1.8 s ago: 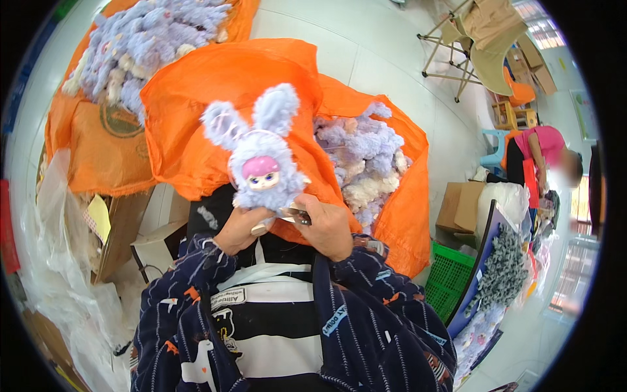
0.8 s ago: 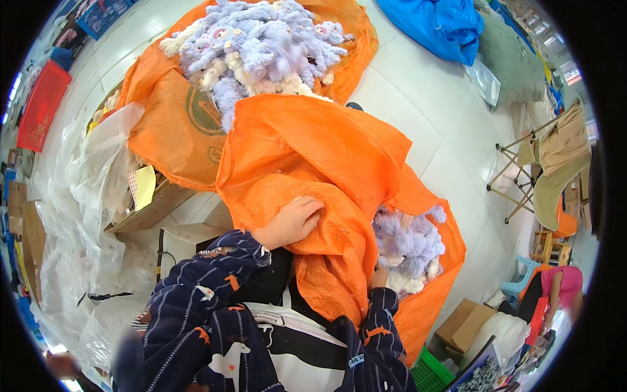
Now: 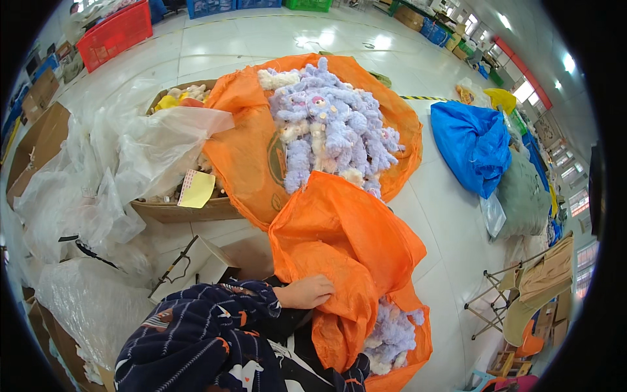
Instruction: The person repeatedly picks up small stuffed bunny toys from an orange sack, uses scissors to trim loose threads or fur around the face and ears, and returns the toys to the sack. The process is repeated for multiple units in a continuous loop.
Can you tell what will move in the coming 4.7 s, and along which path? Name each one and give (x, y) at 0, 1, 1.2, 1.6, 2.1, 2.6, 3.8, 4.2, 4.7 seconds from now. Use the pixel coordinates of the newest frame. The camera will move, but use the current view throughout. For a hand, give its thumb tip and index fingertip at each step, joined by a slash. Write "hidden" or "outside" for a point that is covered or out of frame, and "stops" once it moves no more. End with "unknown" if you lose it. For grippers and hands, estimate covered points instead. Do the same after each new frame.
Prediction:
small thread scissors: hidden (439, 370) (416, 347) (402, 344) (387, 339) (374, 335) (326, 341) (367, 347) (376, 353)
lavender plush bunny: hidden (408, 323) (345, 338) (331, 346) (323, 326) (335, 328) (340, 297) (384, 184) hidden
left hand: (328, 298)/(333, 293) (328, 315)/(344, 285) (317, 327)/(343, 294) (310, 353)/(329, 338) (333, 322)/(338, 317) (324, 323)/(336, 319) (327, 325)/(337, 315) (365, 197)/(374, 200) (306, 259)/(308, 249)
right hand: (346, 337)/(351, 338) (426, 365)/(427, 358) (379, 350)/(380, 342) (360, 331)/(358, 320) (340, 330)/(344, 325) (364, 321)/(366, 315) (322, 339)/(331, 332) (358, 340)/(361, 332) (374, 347)/(369, 348)

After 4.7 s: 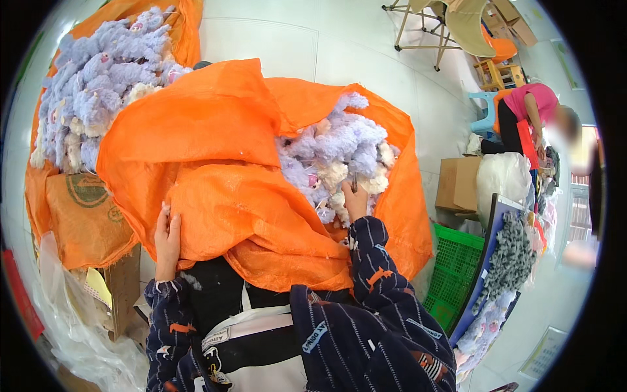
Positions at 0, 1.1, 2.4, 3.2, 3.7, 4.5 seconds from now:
small thread scissors: (354, 184) (342, 234) (298, 258) (266, 285) (257, 265) hidden
lavender plush bunny: (315, 182) (313, 165) (234, 243) (216, 236) (210, 234) hidden
left hand: (176, 217)/(170, 206) (250, 250)/(257, 230) (245, 276)/(247, 254) (232, 265)/(232, 245) (228, 259)/(228, 245) (183, 179)/(190, 179)
right hand: (343, 182)/(342, 186) (341, 212)/(332, 202) (282, 265)/(278, 252) (262, 288)/(256, 282) (255, 275)/(259, 259) (298, 181)/(310, 174)

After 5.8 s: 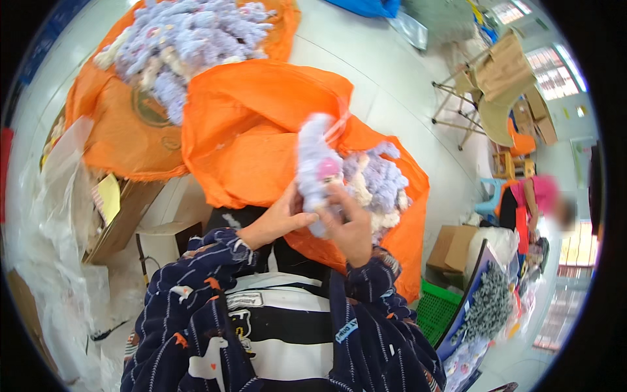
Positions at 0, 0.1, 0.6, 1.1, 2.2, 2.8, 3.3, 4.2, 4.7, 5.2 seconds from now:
small thread scissors: (339, 213) (326, 218) (342, 187) (344, 194) (329, 233) (320, 230) (376, 197) (370, 182) (351, 188) (312, 198)
lavender plush bunny: (321, 176) (307, 182) (308, 218) (305, 222) (300, 192) (292, 183) outside hidden hidden hidden
lavender plush bunny: hidden hidden hidden hidden hidden hidden hidden (353, 173) (320, 174) (261, 186)
left hand: (315, 214)/(315, 175) (303, 212)/(303, 186) (296, 243)/(304, 218) (296, 188)/(301, 183) (296, 218)/(301, 204) (290, 212)/(293, 195) (128, 45)/(146, 27) (259, 177)/(261, 171) (313, 196)/(313, 182) (268, 212)/(272, 193)
right hand: (324, 211)/(332, 187) (306, 217)/(306, 198) (323, 188)/(320, 186) (322, 194)/(328, 177) (318, 227)/(317, 214) (305, 231)/(313, 220) (365, 196)/(359, 200) (359, 176)/(362, 179) (331, 220)/(335, 202) (293, 210)/(297, 185)

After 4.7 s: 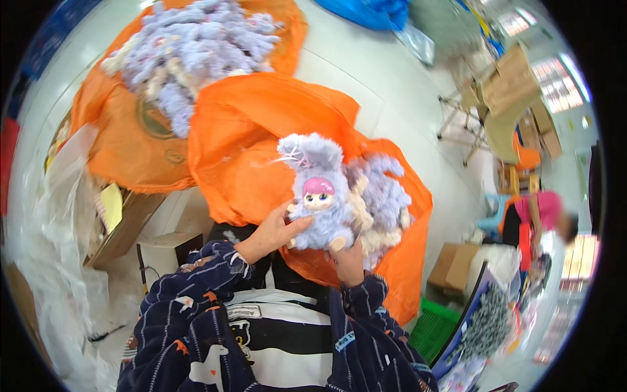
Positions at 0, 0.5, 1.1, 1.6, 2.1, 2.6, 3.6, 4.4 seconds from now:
small thread scissors: (351, 208) (309, 222) (345, 201) (382, 212) hidden hidden (319, 263) (348, 228)
lavender plush bunny: (319, 196) (259, 208) (291, 240) (258, 221) hidden hidden hidden hidden
cream plush bunny: (360, 206) (360, 206) (360, 206) (360, 206) (360, 206) (362, 212) (309, 203) (302, 239)
left hand: (310, 220)/(312, 205) (264, 235)/(270, 216) (286, 269)/(282, 228) (256, 245)/(257, 214) (250, 193)/(250, 174) (241, 202)/(242, 189) (297, 218)/(314, 218) (288, 273)/(296, 246)
right hand: (329, 242)/(334, 224) (290, 233)/(295, 208) (319, 199)/(322, 188) (366, 208)/(362, 203) (366, 238)/(366, 231) (361, 227)/(357, 232) (322, 252)/(318, 236) (325, 221)/(324, 210)

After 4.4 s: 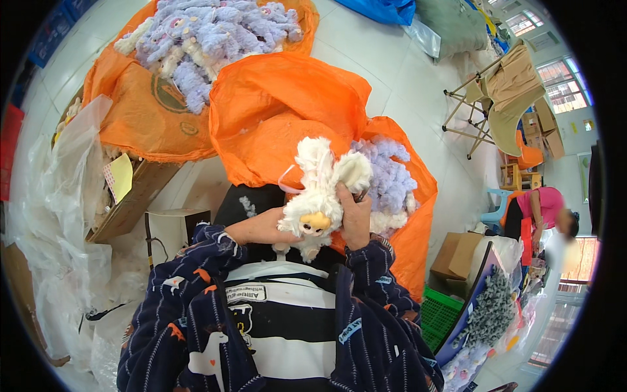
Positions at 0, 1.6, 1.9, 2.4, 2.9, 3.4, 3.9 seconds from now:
small thread scissors: (362, 194) (403, 195) (377, 215) (396, 198) (423, 171) (367, 191) (356, 192)
cream plush bunny: (316, 204) outside outside hidden hidden hidden hidden
lavender plush bunny: hidden hidden hidden hidden (401, 158) (317, 186) (302, 190)
left hand: (302, 237)/(309, 213) (183, 37)/(200, 26) (261, 162)/(262, 150) (255, 162)/(256, 153) (272, 163)/(270, 146) (304, 229)/(305, 185) (300, 214)/(301, 183)
right hand: (340, 185)/(338, 177) (397, 190)/(388, 189) (369, 212)/(365, 216) (340, 198)/(345, 199) (419, 174)/(419, 170) (348, 181)/(348, 181) (333, 194)/(332, 188)

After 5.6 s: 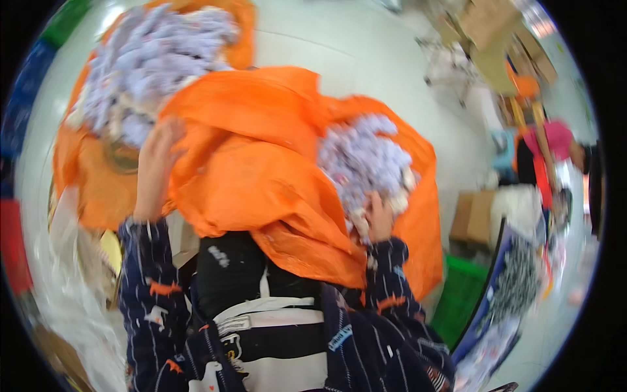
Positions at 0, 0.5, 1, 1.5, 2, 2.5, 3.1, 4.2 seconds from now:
small thread scissors: hidden (340, 228) (397, 199) (388, 242) (321, 231) (282, 261) (310, 235) (315, 249)
lavender plush bunny: hidden (338, 187) (366, 185) (293, 246) (268, 234) (285, 237) (276, 248) (276, 231)
left hand: (169, 133)/(177, 119) (229, 209)/(227, 197) (233, 208)/(230, 197) (276, 285)/(275, 244) (256, 238)/(257, 221) (289, 262)/(278, 231) (266, 240)/(266, 231) (266, 274)/(273, 250)
right hand: (371, 196)/(365, 197) (333, 229)/(338, 227) (383, 197)/(383, 194) (352, 257)/(347, 249) (290, 236)/(291, 219) (267, 257)/(271, 237) (288, 237)/(287, 233) (298, 251)/(293, 249)

